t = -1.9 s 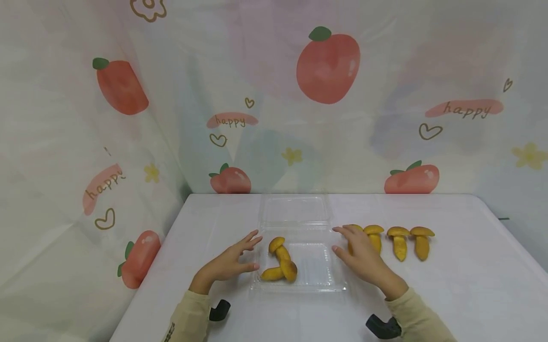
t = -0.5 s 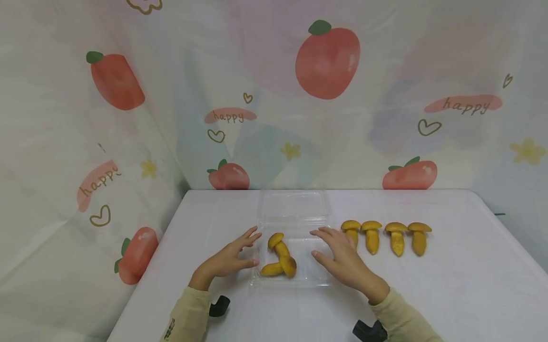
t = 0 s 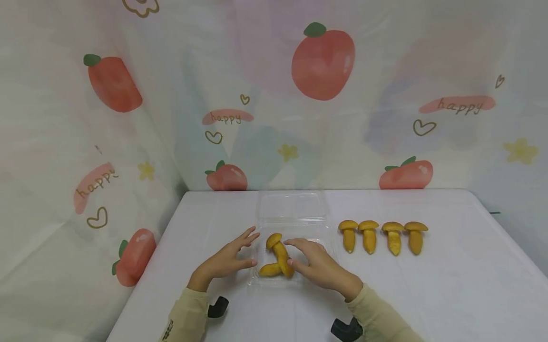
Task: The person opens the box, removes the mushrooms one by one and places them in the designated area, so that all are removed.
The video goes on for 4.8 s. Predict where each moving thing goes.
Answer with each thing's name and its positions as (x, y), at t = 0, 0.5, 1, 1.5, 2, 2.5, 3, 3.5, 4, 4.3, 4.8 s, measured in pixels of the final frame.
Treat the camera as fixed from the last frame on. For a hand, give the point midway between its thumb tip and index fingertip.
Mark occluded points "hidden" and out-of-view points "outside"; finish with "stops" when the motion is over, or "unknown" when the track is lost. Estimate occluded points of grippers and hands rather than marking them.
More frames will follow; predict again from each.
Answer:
yellow mushroom: (278, 269) (278, 269) (279, 272) (281, 267) (291, 255) (302, 243) (313, 231) (329, 236) (328, 233) (325, 225) (335, 228)
right hand: (296, 251) (291, 259) (292, 263) (295, 257) (301, 248) (309, 233) (329, 217) (339, 214) (334, 216) (333, 211) (342, 216)

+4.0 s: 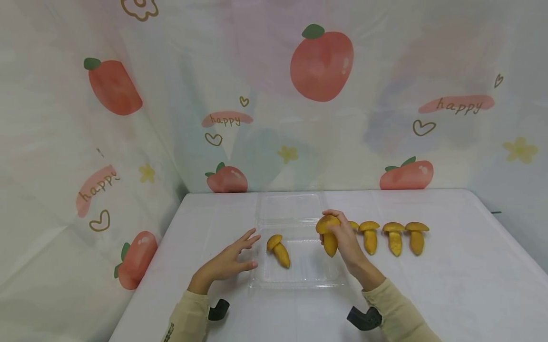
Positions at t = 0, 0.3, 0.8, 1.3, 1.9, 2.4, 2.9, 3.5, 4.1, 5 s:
yellow mushroom: (329, 234) (326, 225) (335, 229) (349, 232) (371, 225) (389, 223) (406, 220) (423, 219) (438, 223) (442, 239)
right hand: (334, 217) (333, 212) (342, 216) (354, 222) (377, 216) (394, 214) (413, 209) (433, 208) (447, 212) (456, 230)

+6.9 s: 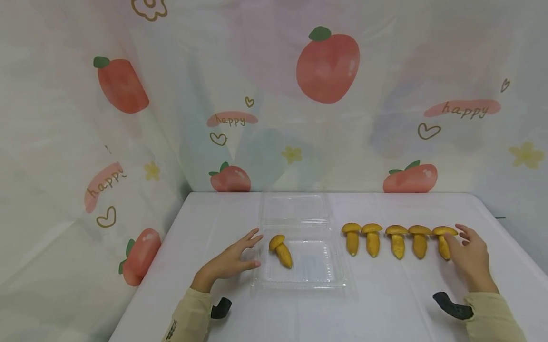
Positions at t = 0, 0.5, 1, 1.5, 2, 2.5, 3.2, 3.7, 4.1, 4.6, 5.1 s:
right hand: (463, 227) (452, 220) (426, 218) (397, 221) (374, 227) (349, 232) (314, 243) (298, 249) (291, 250) (284, 250) (285, 252)

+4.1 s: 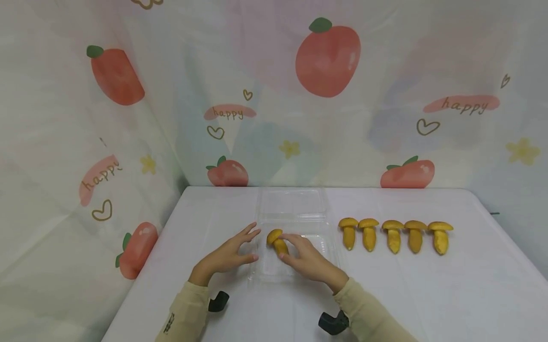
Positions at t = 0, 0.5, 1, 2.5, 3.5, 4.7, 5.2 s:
yellow mushroom: (279, 244) (279, 244) (279, 245) (299, 237) (334, 229) (382, 220) (411, 216)
right hand: (288, 245) (282, 245) (282, 247) (301, 242) (337, 233) (386, 221) (414, 216)

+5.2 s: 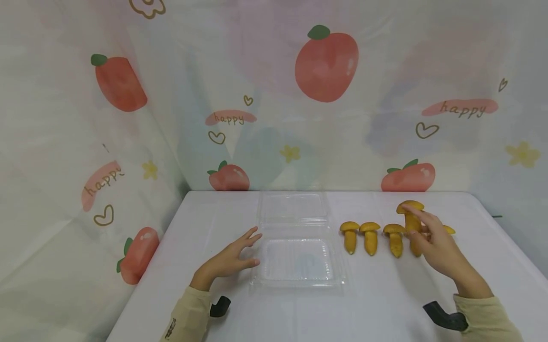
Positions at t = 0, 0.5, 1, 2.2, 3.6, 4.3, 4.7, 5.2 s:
yellow mushroom: (412, 219) (437, 219) (457, 225) (470, 243) stops
right hand: (415, 219) (439, 217) (457, 220) (476, 238) (478, 238) (483, 234) (487, 231) (475, 221)

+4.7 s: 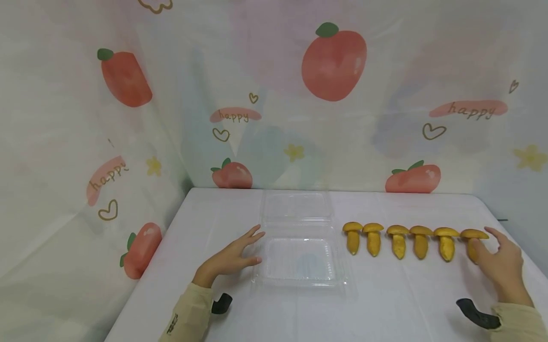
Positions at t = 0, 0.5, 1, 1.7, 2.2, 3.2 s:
right hand: (492, 234) (481, 224) (457, 219) (421, 220) (398, 226) (371, 238)

